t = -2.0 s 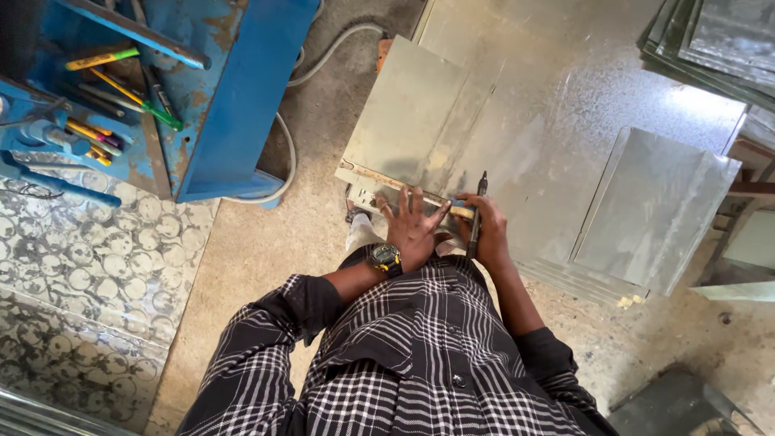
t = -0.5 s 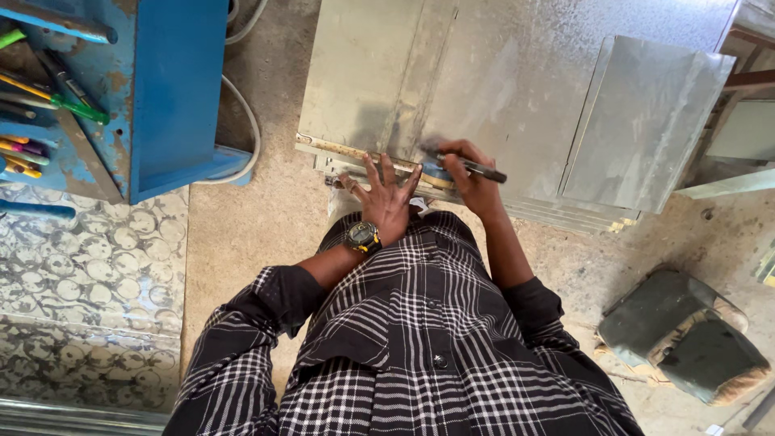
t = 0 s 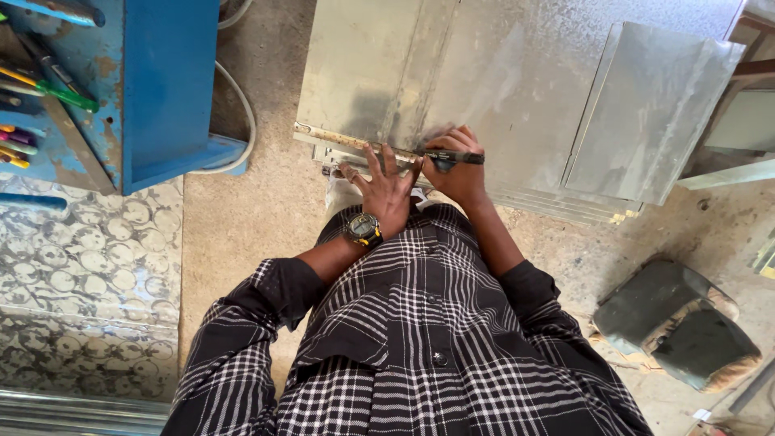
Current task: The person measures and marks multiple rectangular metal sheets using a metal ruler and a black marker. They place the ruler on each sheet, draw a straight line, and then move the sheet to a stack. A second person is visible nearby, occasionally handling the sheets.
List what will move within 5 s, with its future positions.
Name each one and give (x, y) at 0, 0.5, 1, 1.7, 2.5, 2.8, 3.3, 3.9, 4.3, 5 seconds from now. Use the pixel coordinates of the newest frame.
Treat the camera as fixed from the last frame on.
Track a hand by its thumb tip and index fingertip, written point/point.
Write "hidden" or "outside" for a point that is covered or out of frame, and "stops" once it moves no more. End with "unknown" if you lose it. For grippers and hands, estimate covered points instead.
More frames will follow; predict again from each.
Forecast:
black marker: (451, 155) (449, 156) (449, 158) (450, 157) (448, 166) (446, 166) (452, 179) (525, 193) (561, 209) (577, 258)
small tape measure: (434, 163) (433, 164) (432, 164) (433, 164) (433, 166) (434, 165) (437, 170) (507, 178) (547, 190) (575, 238)
plain rectangular metal sheet: (371, 63) (371, 63) (371, 63) (371, 63) (371, 63) (371, 63) (371, 63) (358, 48) outside outside
left hand: (403, 184)/(423, 153) (406, 186)/(423, 156) (406, 185)/(423, 154) (405, 187)/(423, 155) (396, 185)/(425, 152) (400, 185)/(424, 151) (322, 119)/(296, 100) (266, 56)/(269, 64) outside (532, 93)/(524, 84)
right hand: (426, 156)/(431, 146) (426, 156)/(431, 148) (425, 155)/(430, 146) (426, 155)/(430, 146) (424, 175)/(436, 155) (430, 171)/(435, 158) (431, 181)/(441, 172) (495, 177)/(521, 176) (535, 185)/(563, 187) (564, 230)/(587, 243)

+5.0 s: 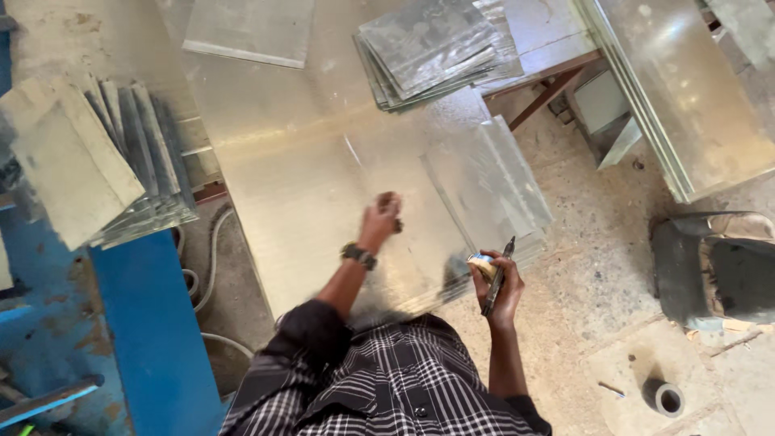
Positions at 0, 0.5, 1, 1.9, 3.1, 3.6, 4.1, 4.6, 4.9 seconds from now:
black marker: (498, 276) (545, 319) (522, 293) (342, 289) (313, 215) (308, 211) (309, 204) (311, 180) (307, 185)
small tape measure: (483, 264) (531, 300) (507, 275) (332, 283) (307, 217) (305, 214) (305, 209) (308, 213) (310, 214)
plain rectangular metal sheet: (488, 188) (460, 184) (376, 189) (280, 289) stops
left hand: (393, 196)/(390, 193) (435, 149)/(414, 130) (311, 159)/(308, 149) (311, 271)/(317, 272) (302, 242)/(280, 230) (325, 237)/(299, 214) stops
right hand: (472, 265)/(493, 261) (519, 295)/(544, 298) (495, 277)/(518, 278) (325, 299)/(325, 285) (309, 221)/(297, 213) (309, 213)/(292, 209) (299, 213)/(290, 200) (299, 201)/(300, 194) (295, 202)/(294, 195)

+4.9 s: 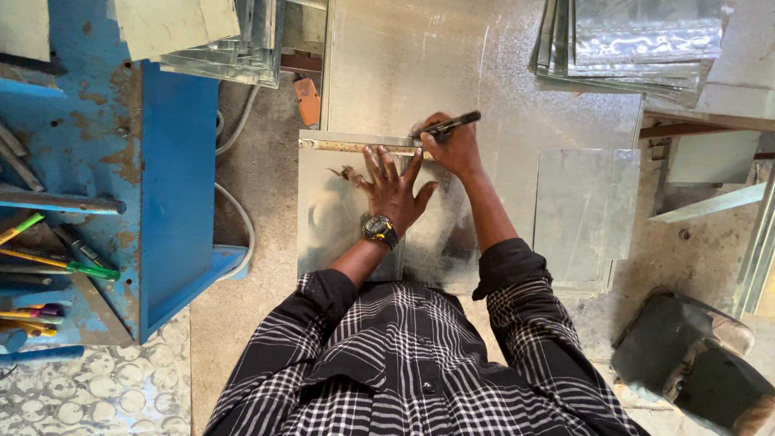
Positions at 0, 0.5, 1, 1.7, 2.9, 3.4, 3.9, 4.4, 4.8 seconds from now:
black marker: (448, 125) (443, 151) (454, 241) (438, 269) (458, 263) (527, 290) (526, 326) (513, 320) (512, 329)
small tape measure: (427, 153) (429, 150) (438, 238) (420, 264) (440, 259) (513, 275) (521, 305) (512, 302) (510, 312)
plain rectangular metal sheet: (356, 208) (356, 208) (371, 193) (366, 173) (366, 173) (414, 162) outside (619, 2) (619, 2)
plain rectangular metal sheet: (585, 214) (585, 214) (585, 214) (585, 214) (585, 214) (585, 214) (585, 214) (585, 214) (556, 169)
left hand: (434, 185)/(419, 149) (430, 182)/(418, 149) (335, 225)/(318, 212) (313, 256)/(310, 259) (298, 239)/(300, 233) (346, 201)/(350, 193) outside (523, 127)/(527, 77) (522, 131)/(537, 79)
right hand: (425, 134)/(428, 126) (429, 157)/(435, 137) (437, 247)/(437, 227) (420, 272)/(423, 261) (440, 266)/(448, 256) (501, 275)/(523, 271) (511, 300)/(533, 309) (501, 298)/(522, 307) (500, 309)/(521, 316)

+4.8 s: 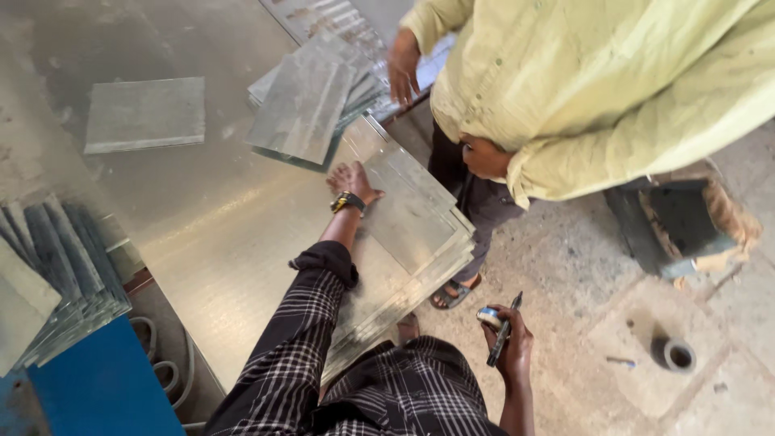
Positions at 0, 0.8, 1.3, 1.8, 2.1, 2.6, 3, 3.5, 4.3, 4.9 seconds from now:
black marker: (505, 329) (521, 312) (477, 305) (458, 305) (429, 307) (413, 312) (413, 312) (406, 317) (373, 313) (393, 305)
small tape measure: (490, 319) (506, 301) (459, 299) (440, 301) (413, 306) (399, 313) (399, 312) (392, 319) (366, 315) (379, 302)
plain rectangular metal sheet: (406, 203) (398, 212) (272, 341) (280, 338) (288, 330) (270, 351) (267, 346) (261, 335) (258, 322) (271, 305)
left hand: (383, 197)/(358, 165) (394, 165)/(387, 168) (333, 278)/(324, 277) (293, 311)/(240, 326) (290, 315)/(262, 333) (263, 344)/(260, 350) (259, 352)/(263, 356) (259, 341)/(265, 342) (256, 362)/(258, 370) (267, 337)/(265, 346)
right hand: (483, 323)/(499, 314) (499, 306)/(514, 296) (454, 305)/(465, 292) (435, 308)/(444, 293) (410, 312)/(414, 298) (397, 320)/(398, 305) (399, 318)/(398, 304) (392, 326)/(389, 312) (373, 320)/(361, 313) (377, 313)/(381, 291)

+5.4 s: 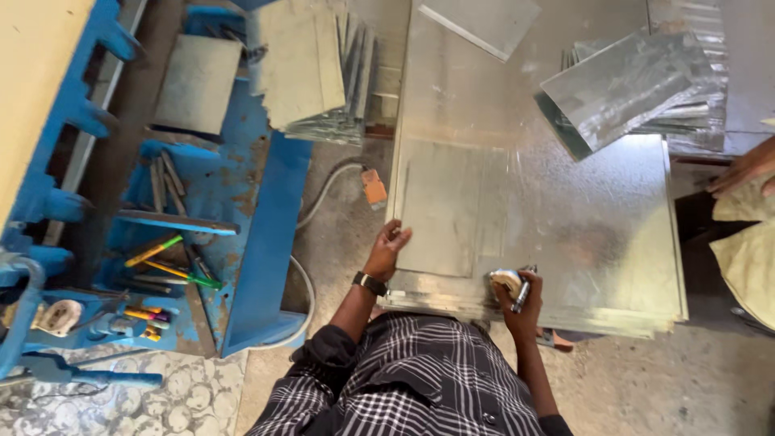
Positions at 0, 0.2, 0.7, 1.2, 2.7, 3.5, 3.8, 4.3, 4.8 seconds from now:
black marker: (523, 291) (528, 294) (524, 292) (523, 292) (552, 295) hidden hidden (551, 287) (535, 282)
small tape measure: (505, 283) (509, 285) (506, 283) (508, 283) (531, 287) hidden hidden (527, 267) (511, 269)
plain rectangular metal sheet: (448, 211) (448, 200) (442, 199) (435, 199) (450, 209) stops
metal sheet with marker scribbles: (197, 85) (197, 85) (197, 85) (197, 85) (197, 85) (181, 98) (195, 108) (202, 135) (418, 237)
left hand: (409, 234)/(405, 225) (406, 228)/(402, 219) (409, 219)/(403, 221) (401, 220)/(393, 219) (407, 231)/(402, 233) (200, 131)/(223, 138) (216, 128)/(220, 132) (159, 204)/(159, 201) (381, 181)/(368, 176)
right hand: (497, 286)/(521, 276) (502, 286)/(526, 276) (500, 285)/(524, 276) (495, 284)/(520, 274) (523, 291)/(544, 277) (476, 257)/(499, 247) (478, 249)/(500, 240) (521, 267)/(546, 259) (500, 275)/(526, 262)

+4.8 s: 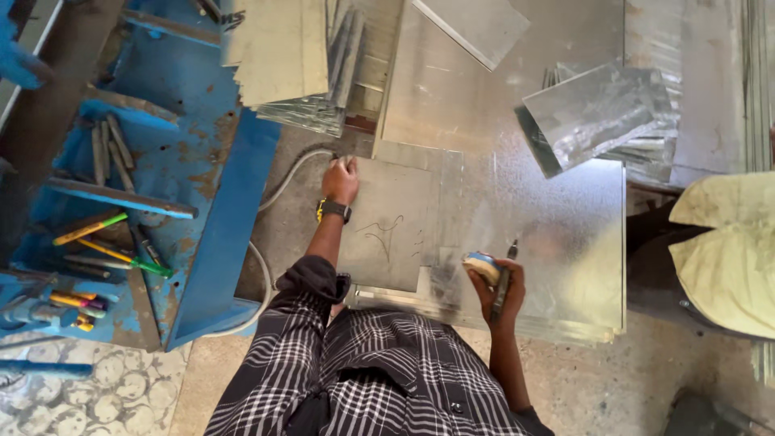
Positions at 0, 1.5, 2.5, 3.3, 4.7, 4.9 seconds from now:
black marker: (504, 281) (473, 205) (477, 196) (471, 209) (459, 280) (459, 279)
small tape measure: (482, 266) (474, 198) (473, 194) (467, 201) (453, 288) (453, 288)
metal sheet with marker scribbles: (387, 224) (396, 209) stops
left hand: (355, 161)/(341, 154) (361, 170)/(348, 176) (360, 169)/(347, 177) (360, 169)/(347, 175) (337, 261)/(327, 265) (340, 261)/(327, 265)
right hand: (471, 272)/(497, 261) (480, 203)/(467, 193) (470, 199)/(463, 185) (475, 211)/(460, 195) (459, 297)/(446, 284) (458, 296)/(449, 287)

